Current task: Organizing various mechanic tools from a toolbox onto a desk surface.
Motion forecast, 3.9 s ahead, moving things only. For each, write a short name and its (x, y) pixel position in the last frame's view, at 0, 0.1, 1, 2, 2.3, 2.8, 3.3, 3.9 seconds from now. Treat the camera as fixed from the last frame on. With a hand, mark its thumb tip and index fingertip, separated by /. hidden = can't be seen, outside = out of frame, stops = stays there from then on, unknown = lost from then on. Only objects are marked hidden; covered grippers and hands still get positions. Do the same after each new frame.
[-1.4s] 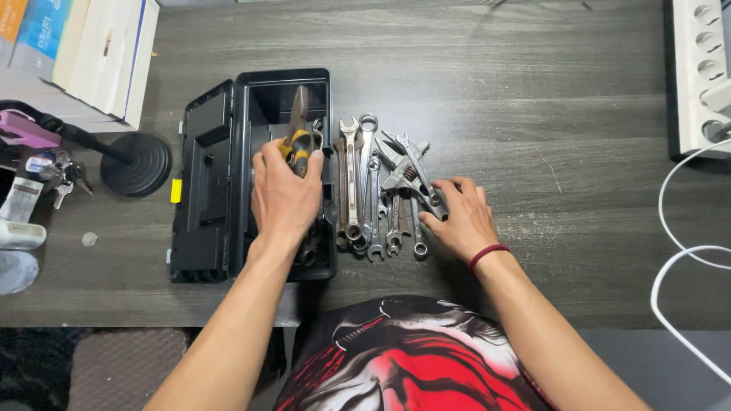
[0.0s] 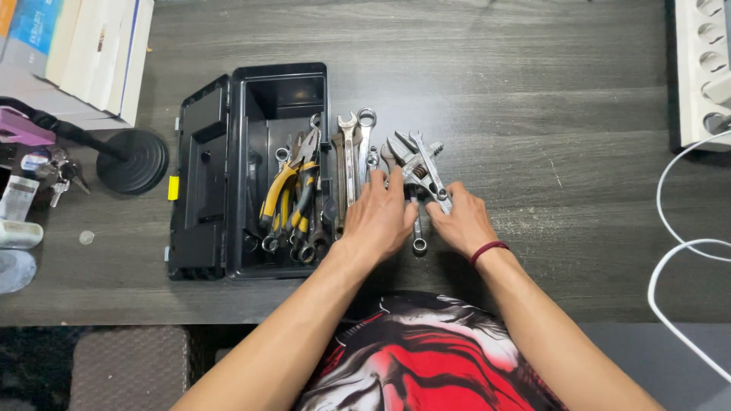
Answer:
silver adjustable wrench: (423, 180) (422, 179) (424, 182) (429, 181) (414, 166) (300, 157) (286, 172) (280, 169)
small shiny silver wrench: (429, 167) (429, 165) (430, 171) (459, 166) (465, 164) (463, 162) (455, 160) (419, 154)
left hand: (416, 204)/(397, 177) (416, 213)/(396, 175) (413, 184)/(397, 179) (411, 174)/(409, 176) (391, 153)/(391, 154) (277, 131)/(264, 121) (268, 149)/(233, 137) (396, 157)/(382, 153)
right hand: (432, 203)/(449, 192) (431, 203)/(446, 195) (428, 204)/(446, 199) (451, 181)/(447, 196) (464, 177)/(451, 189) (460, 187)/(454, 183) (453, 193)/(449, 185) (419, 186)/(414, 181)

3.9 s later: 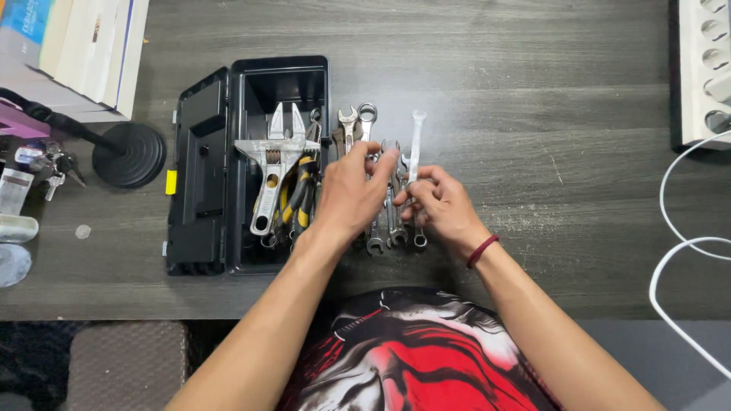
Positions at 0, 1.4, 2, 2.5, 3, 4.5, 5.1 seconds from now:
medium silver combination wrench: (417, 211) (426, 189) (345, 129) (296, 162) hidden (300, 175) (300, 175)
short steel combination wrench: (399, 208) (399, 208) (399, 208) (399, 208) (406, 214) (414, 209) (394, 182)
left hand: (392, 154)/(377, 150) (300, 177)/(313, 180) (346, 142)/(359, 154) (295, 167)/(286, 169) (316, 162)/(333, 150) (406, 200)/(394, 199) (401, 175)/(401, 190)
right hand: (414, 183)/(410, 178) (423, 205)/(434, 205) (384, 189)/(387, 187) (396, 221)/(400, 194) (406, 200)/(431, 189) (410, 210)/(433, 217) (398, 192)/(396, 203)

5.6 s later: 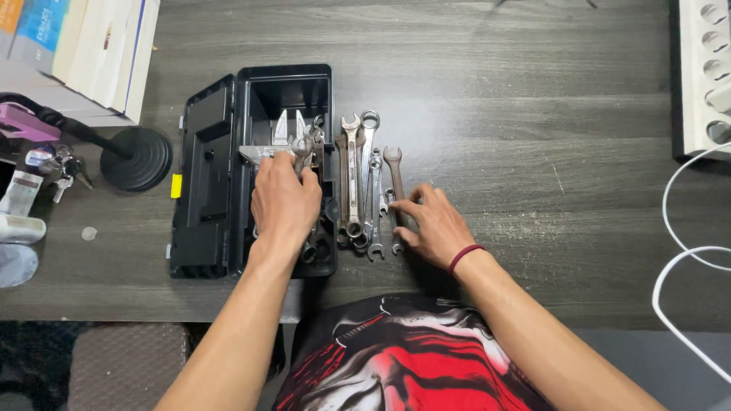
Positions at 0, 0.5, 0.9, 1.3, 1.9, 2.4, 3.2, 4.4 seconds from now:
rusty brown wrench: (397, 190) (409, 191) (417, 183) (364, 150) (314, 164) (314, 172) stops
medium silver combination wrench: (376, 207) (376, 207) (376, 207) (376, 207) (385, 211) (388, 213) (393, 214) (400, 159)
small thin silver wrench: (393, 221) (393, 221) (393, 221) (393, 221) (393, 221) (393, 221) (393, 221) (435, 224)
left hand: (305, 169)/(292, 165) (315, 168)/(298, 166) (394, 174)/(377, 179) (365, 157)/(363, 169) (317, 175)/(301, 168) (385, 140)/(385, 159) (411, 158)/(397, 158) (398, 174)/(391, 184)
right hand: (396, 233)/(394, 206) (414, 220)/(421, 207) (418, 204)/(416, 202) (388, 209)/(388, 206) (408, 235)/(389, 206) (406, 235)/(383, 207) (401, 220)/(407, 200) (428, 211)/(439, 214)

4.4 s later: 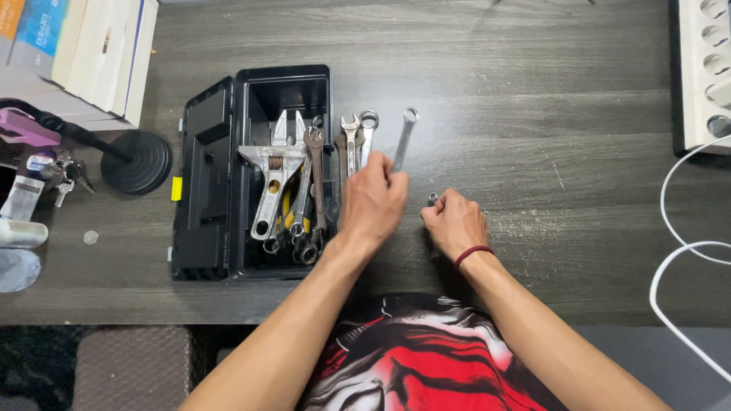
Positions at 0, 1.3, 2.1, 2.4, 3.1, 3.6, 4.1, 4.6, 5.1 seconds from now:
medium silver combination wrench: (400, 158) (295, 178) (295, 178) hidden hidden hidden hidden hidden hidden
small thin silver wrench: (434, 223) (379, 186) (297, 186) hidden hidden hidden hidden hidden hidden
small thin silver wrench: (381, 183) (381, 183) (389, 186) (400, 195) (360, 161) (302, 178) hidden hidden hidden
large dark rusty wrench: hidden hidden (357, 184) (357, 184) (357, 184) (357, 184) (357, 184) (357, 184) (376, 181)
left hand: (398, 173)/(391, 182) (382, 191)/(378, 193) (305, 191)/(294, 184) (342, 185)/(337, 180) (364, 177)/(357, 189) (305, 174)/(299, 179) (331, 174)/(317, 163) (345, 196)/(345, 178) (345, 196)/(344, 182)
right hand: (429, 210)/(440, 212) (398, 183)/(394, 180) (396, 231)/(384, 204) (410, 218)/(417, 202) (373, 197)/(367, 196) (387, 237)/(360, 195) (373, 227)/(365, 199) (375, 232)/(354, 197) (383, 219)/(387, 203)

